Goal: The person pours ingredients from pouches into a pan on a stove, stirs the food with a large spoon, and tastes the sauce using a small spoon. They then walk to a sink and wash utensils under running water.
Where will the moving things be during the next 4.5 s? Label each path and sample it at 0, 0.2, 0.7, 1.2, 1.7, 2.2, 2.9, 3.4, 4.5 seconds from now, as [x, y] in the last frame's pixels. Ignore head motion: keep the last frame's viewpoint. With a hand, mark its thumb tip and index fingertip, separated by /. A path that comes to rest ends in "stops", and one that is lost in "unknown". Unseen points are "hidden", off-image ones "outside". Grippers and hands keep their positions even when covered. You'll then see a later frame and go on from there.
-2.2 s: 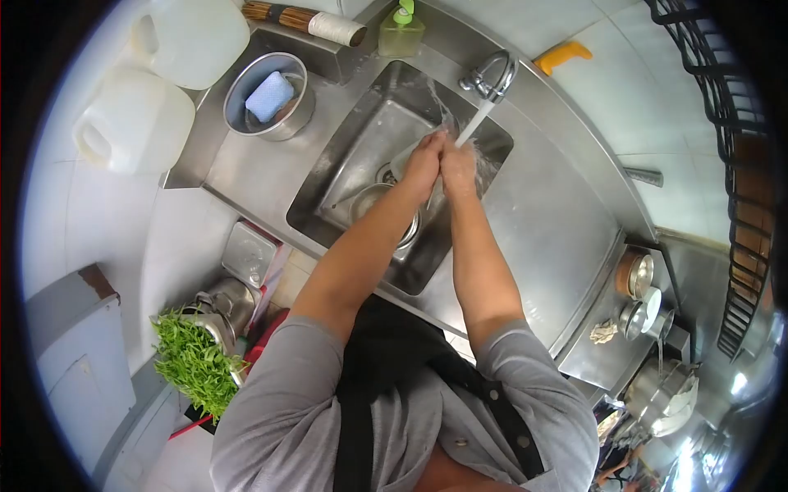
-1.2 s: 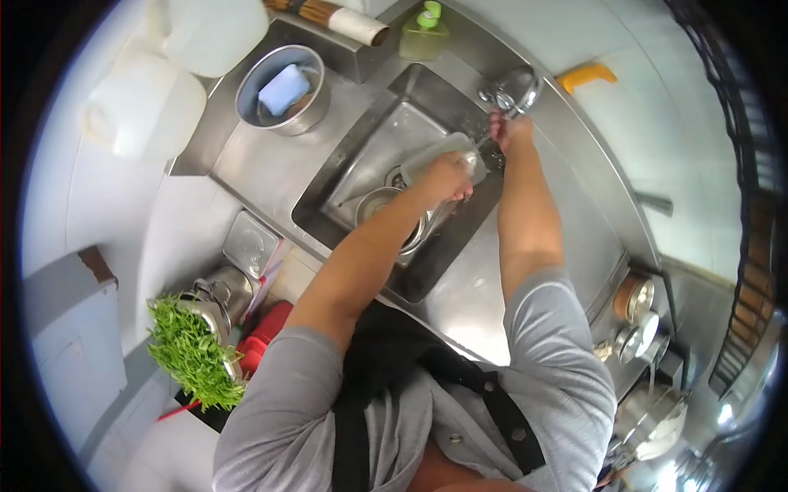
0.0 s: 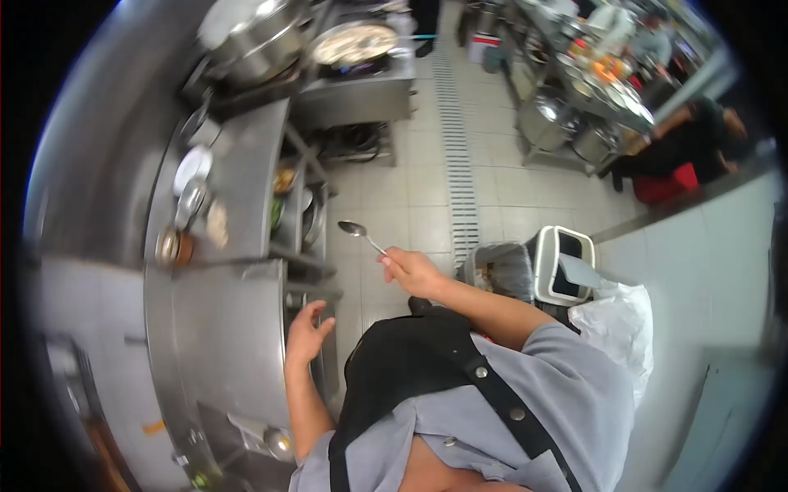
small metal spoon: [371, 241] [485, 159] [534, 172] [563, 88] [555, 27] [591, 18] hidden hidden hidden
large slotted spoon with blue handle: [396, 39] [396, 39] [396, 39] [396, 39] [396, 39] [396, 39] [396, 39] [396, 39] [376, 15]
left hand: [326, 321]/[317, 304] [352, 272]/[348, 266] [367, 215]/[362, 218] [557, 91]/[553, 97] [555, 28]/[555, 32] [583, 17]/[584, 19] [587, 17]/[589, 16] [503, 46]/[500, 46] [447, 133]/[447, 140]
right hand: [382, 258]/[381, 262] [486, 180]/[479, 185] [529, 176]/[525, 182] [559, 91]/[553, 93] [558, 51]/[556, 54] [562, 123]/[564, 124] [592, 48]/[590, 50] [536, 14]/[531, 13] [398, 5]/[394, 6]

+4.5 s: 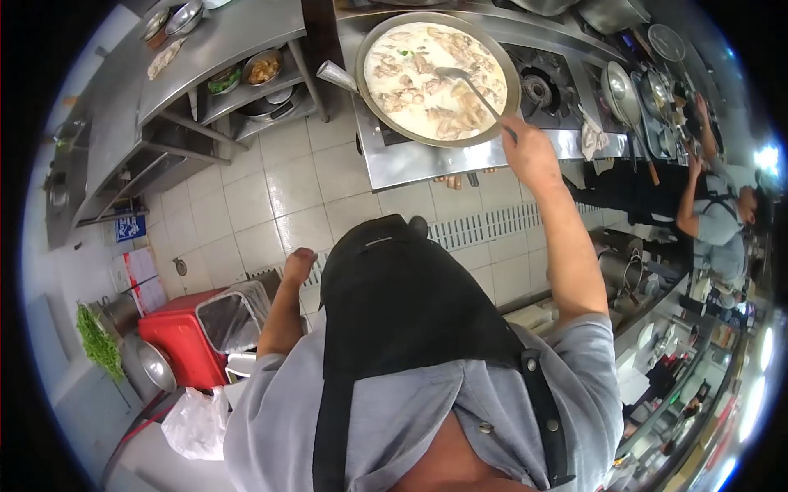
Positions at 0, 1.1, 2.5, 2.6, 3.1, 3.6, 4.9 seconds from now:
large slotted spoon with blue handle: [479, 95] [498, 65] [517, 107] [522, 108] [521, 106] [460, 97] [397, 144]
left hand: [313, 257]/[309, 257] [341, 310]/[338, 311] [323, 263]/[319, 264] [323, 258]/[319, 259] [329, 272]/[326, 273] [355, 282]/[348, 280] [255, 331]/[253, 330]
right hand: [503, 132]/[505, 124] [529, 78]/[528, 79] [556, 131]/[548, 121] [562, 129]/[554, 119] [554, 146]/[551, 134] [513, 119]/[502, 109] [388, 206]/[387, 204]

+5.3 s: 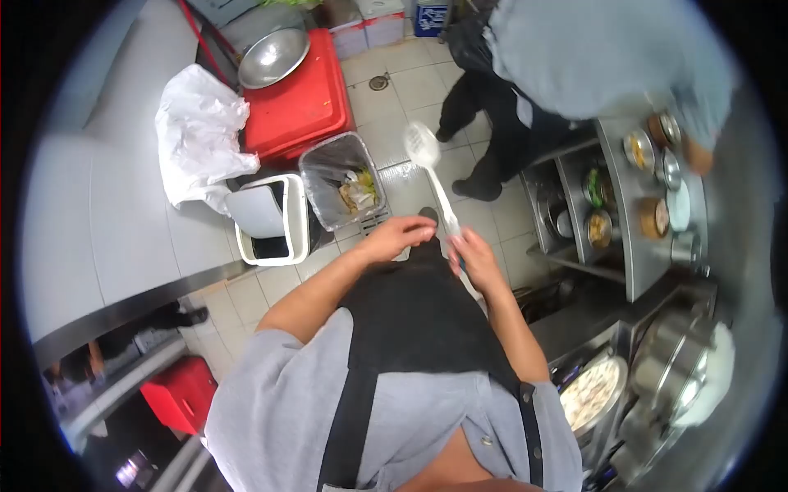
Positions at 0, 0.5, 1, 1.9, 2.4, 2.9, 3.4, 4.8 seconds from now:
large slotted spoon with blue handle: [441, 197] [323, 65] outside outside outside outside stops
left hand: [424, 232]/[429, 229] [335, 76]/[342, 77] outside outside outside outside outside outside
right hand: [452, 235]/[444, 239] [357, 42]/[365, 56] outside outside outside outside outside outside

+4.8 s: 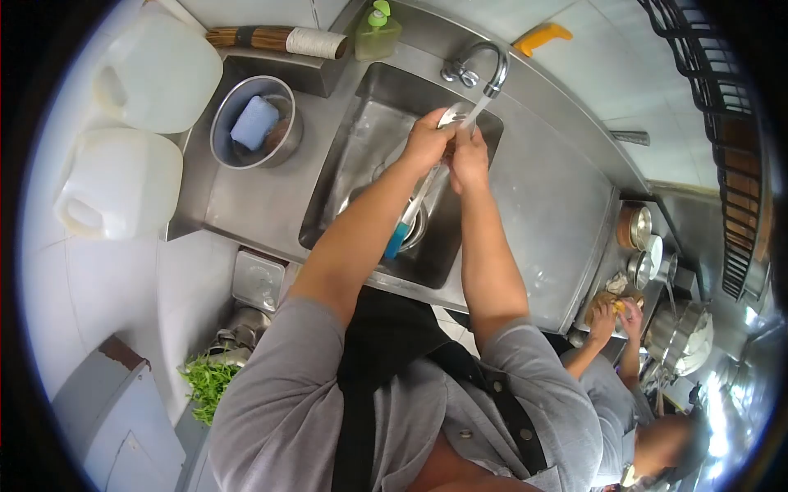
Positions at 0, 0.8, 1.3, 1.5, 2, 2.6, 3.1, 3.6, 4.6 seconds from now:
large slotted spoon with blue handle: [427, 184] [442, 145] [439, 176] [433, 171] [450, 147] [384, 171] [414, 249] [445, 387] [424, 453]
left hand: [454, 121]/[457, 116] [444, 136]/[446, 136] [434, 183]/[440, 201] [431, 172]/[439, 193] [452, 151]/[457, 155] [396, 179]/[404, 177] [370, 247]/[360, 253] [404, 358]/[414, 351] [440, 441]/[444, 436]
right hand: [461, 119]/[445, 128] [447, 120]/[446, 110] [455, 107]/[449, 114] [456, 98]/[453, 114] [470, 106]/[473, 94] [437, 131]/[433, 126] [409, 292]/[413, 285] [426, 403]/[425, 398] [411, 453]/[412, 450]

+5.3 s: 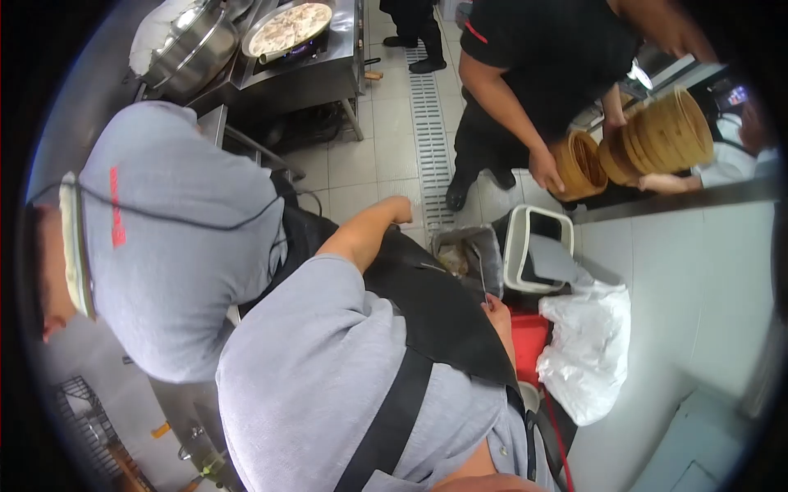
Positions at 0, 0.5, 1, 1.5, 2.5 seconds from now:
large slotted spoon with blue handle: [481, 276] [449, 129] [441, 61] [462, 36] [485, 34]
left hand: [408, 224]/[399, 217] [395, 147]/[387, 150] [417, 44]/[414, 54] [414, 22]/[404, 23] [464, 5]/[459, 8]
right hand: [479, 302]/[483, 294] [460, 145]/[460, 149] [447, 68]/[450, 72] [465, 37]/[469, 43] [497, 43]/[495, 42]

